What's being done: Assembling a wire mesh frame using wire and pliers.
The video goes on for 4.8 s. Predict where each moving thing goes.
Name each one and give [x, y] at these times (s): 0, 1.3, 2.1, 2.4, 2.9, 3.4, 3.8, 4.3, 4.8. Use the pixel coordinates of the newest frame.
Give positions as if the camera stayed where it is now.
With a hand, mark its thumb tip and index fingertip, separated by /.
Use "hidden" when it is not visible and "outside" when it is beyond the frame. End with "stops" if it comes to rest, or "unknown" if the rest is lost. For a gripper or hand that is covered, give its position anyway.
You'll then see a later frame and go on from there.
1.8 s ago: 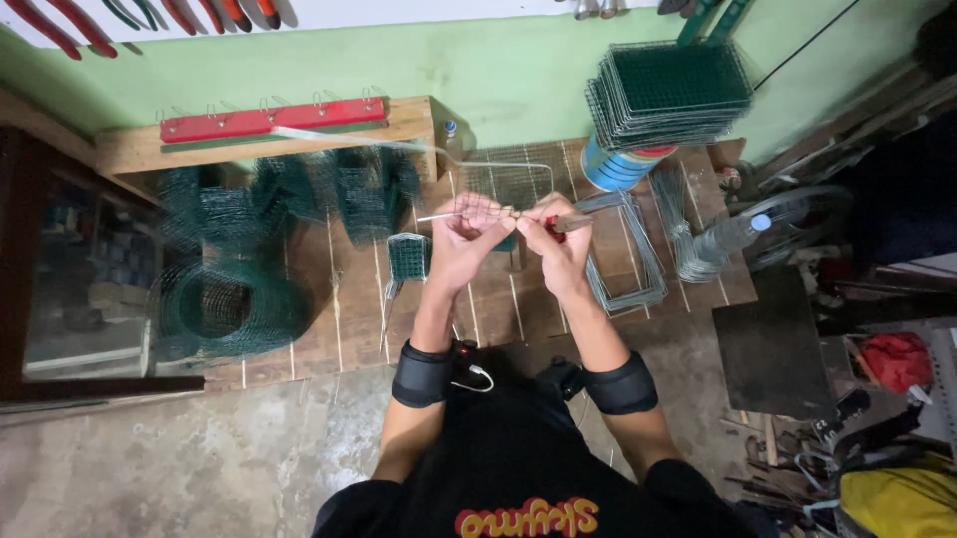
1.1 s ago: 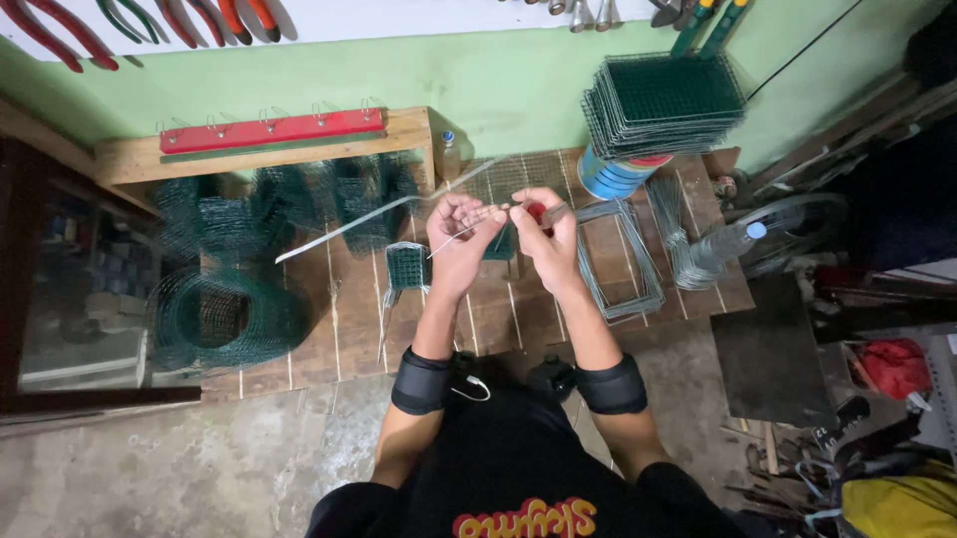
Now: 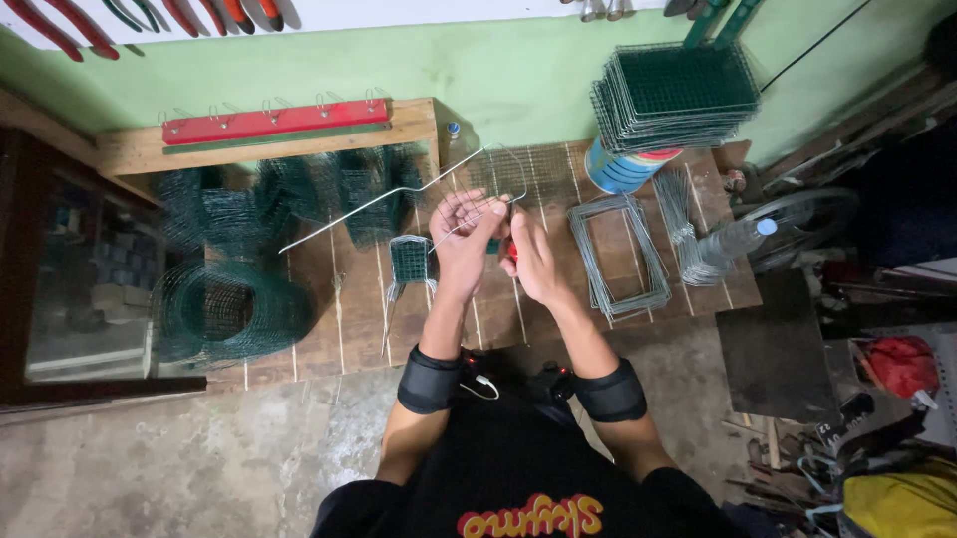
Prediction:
red-handled pliers: [511, 239] [553, 192] [560, 205] [559, 205] [567, 214] [575, 219] [578, 227] [591, 235] [654, 228]
bent wire frame with green mesh panel: [481, 176] [499, 176] [529, 171] [538, 175] [543, 181] [556, 186] [563, 193] [559, 202] [594, 205]
left hand: [495, 208]/[481, 193] [511, 214]/[498, 176] [537, 211]/[524, 179] [544, 209]/[527, 177] [553, 216]/[539, 189] [564, 218]/[551, 198] [569, 226]/[556, 199] [572, 229]/[552, 201] [589, 243]/[543, 183]
right hand: [522, 215]/[501, 231] [528, 217]/[538, 189] [549, 201]/[549, 197] [553, 205]/[551, 204] [571, 214]/[558, 205] [581, 221]/[568, 212] [582, 234]/[573, 233] [588, 238]/[585, 238] [633, 224]/[628, 215]

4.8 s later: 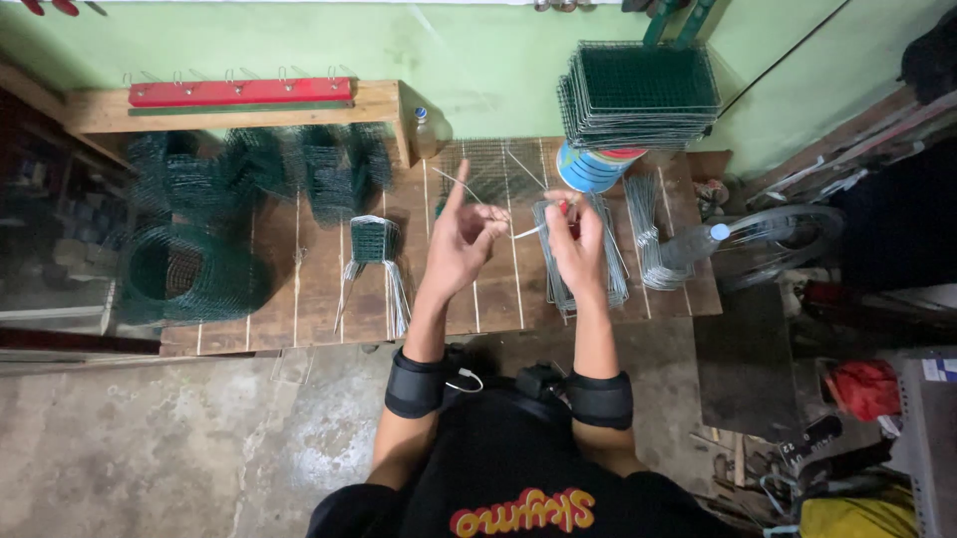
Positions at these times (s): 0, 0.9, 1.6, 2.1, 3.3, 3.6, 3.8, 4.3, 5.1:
red-handled pliers: [568, 214] [598, 213] [577, 207] [559, 217] [559, 221] [559, 220] [563, 218] [569, 230] [566, 237]
bent wire frame with green mesh panel: [508, 187] [538, 184] [511, 171] [497, 175] [487, 166] [485, 165] [487, 167] [494, 174] [487, 175]
left hand: [501, 225]/[457, 162] [504, 209]/[499, 170] [539, 214]/[522, 169] [526, 209]/[522, 173] [520, 201]/[506, 169] [519, 200]/[505, 168] [520, 202]/[508, 171] [526, 210]/[514, 177] [515, 214]/[511, 184]
right hand: [546, 208]/[545, 199] [581, 196]/[569, 198] [569, 182]/[560, 195] [552, 192]/[538, 186] [544, 202]/[533, 203] [543, 208]/[534, 200] [535, 208]/[530, 199] [537, 218]/[538, 206] [539, 221]/[542, 217]

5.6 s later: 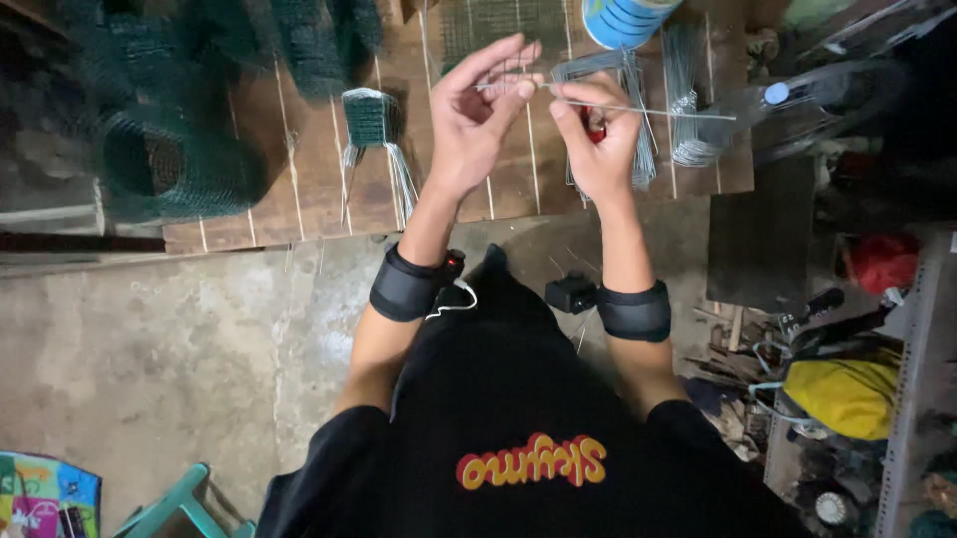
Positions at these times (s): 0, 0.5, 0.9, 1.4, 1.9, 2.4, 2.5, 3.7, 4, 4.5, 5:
red-handled pliers: [595, 126] [590, 103] [579, 101] [575, 93] [564, 99] [563, 96] [561, 93] [519, 42] stops
bent wire frame with green mesh panel: [487, 42] [476, 9] [490, 10] outside [485, 4] outside outside outside stops
left hand: [528, 87]/[518, 35] [522, 72]/[503, 8] [522, 69]/[508, 7] [518, 66]/[497, 5] [517, 63]/[501, 4] [515, 59]/outside [513, 56]/outside outside stops
right hand: [556, 99]/[561, 86] [551, 86]/[552, 69] [558, 77]/[546, 65] [551, 74]/[538, 62] [549, 74]/[535, 59] [548, 75]/[533, 53] [545, 71]/[531, 50] [502, 18]/[487, 2] [501, 16]/outside stops

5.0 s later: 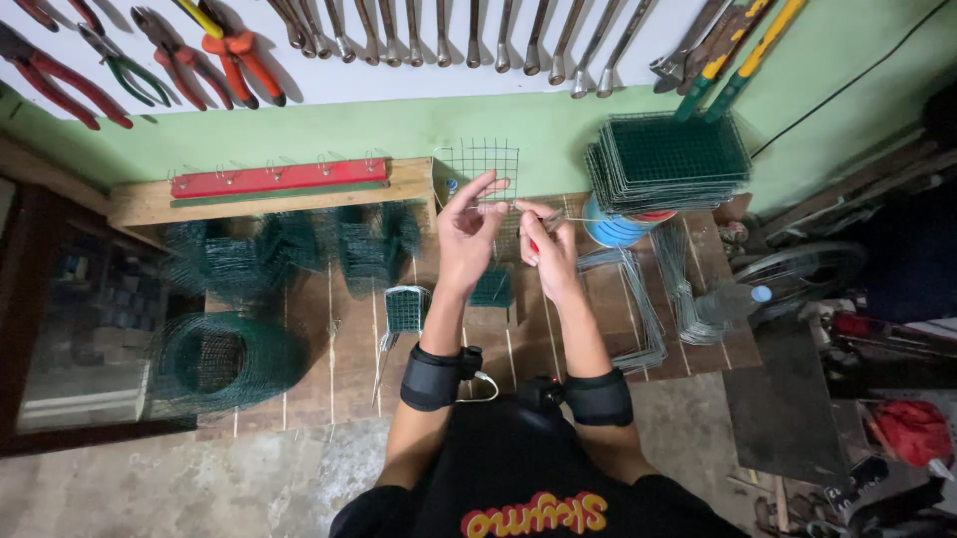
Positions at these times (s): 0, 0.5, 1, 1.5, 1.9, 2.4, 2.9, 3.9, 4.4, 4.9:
left hand: [503, 207]/[494, 171] [501, 212]/[492, 177] [500, 217]/[491, 182] [498, 217]/[491, 183] [493, 221]/[485, 186] [491, 217]/[484, 182] [489, 211]/[474, 170] [497, 209]/[485, 173] [500, 205]/[491, 169] [502, 204]/[493, 169]
right hand: [529, 215]/[516, 206] [527, 222]/[515, 211] [523, 224]/[511, 214] [522, 228]/[510, 217] [517, 231]/[505, 220] [515, 228]/[503, 216] [514, 220]/[503, 205] [520, 218]/[510, 205] stops

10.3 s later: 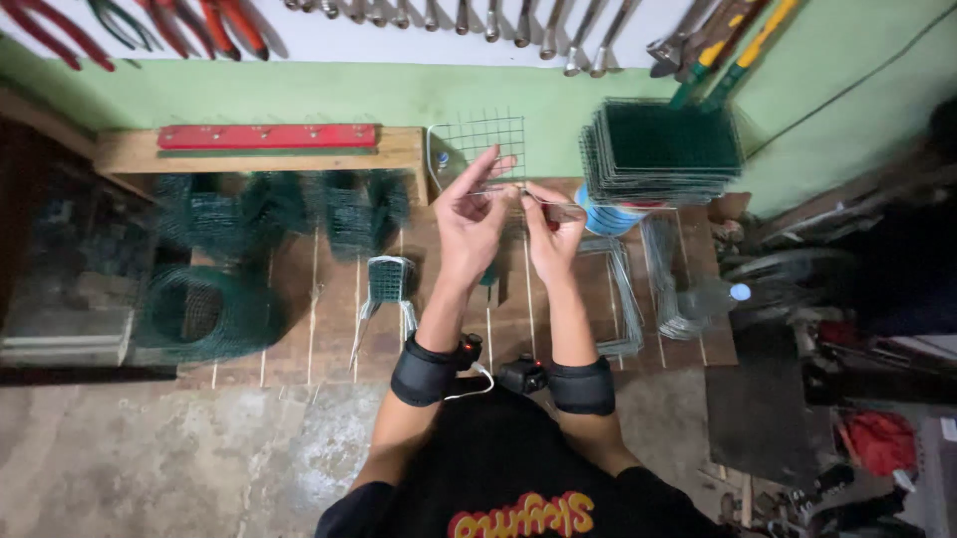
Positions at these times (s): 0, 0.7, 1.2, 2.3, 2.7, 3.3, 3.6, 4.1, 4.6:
red-handled pliers: [553, 214] [560, 207] [569, 199] [520, 203] [520, 196] [520, 197] [518, 237] [548, 183] [551, 182]
bent wire frame with green mesh panel: [486, 151] [492, 152] [500, 157] [481, 144] [480, 147] [489, 160] [498, 176] [486, 153] [490, 153]
left hand: [509, 191]/[493, 145] [519, 189]/[513, 154] [526, 186]/[527, 161] [510, 183]/[489, 149] [510, 185]/[491, 151] [510, 185]/[503, 164] [504, 192]/[510, 181] [511, 196]/[498, 153] [516, 200]/[505, 159]
right hand: [521, 199]/[521, 187] [532, 194]/[538, 185] [541, 184]/[542, 180] [528, 198]/[508, 217] [527, 196]/[507, 205] [531, 195]/[508, 205] [533, 193]/[514, 227] [526, 188]/[536, 167] [522, 197]/[533, 168]

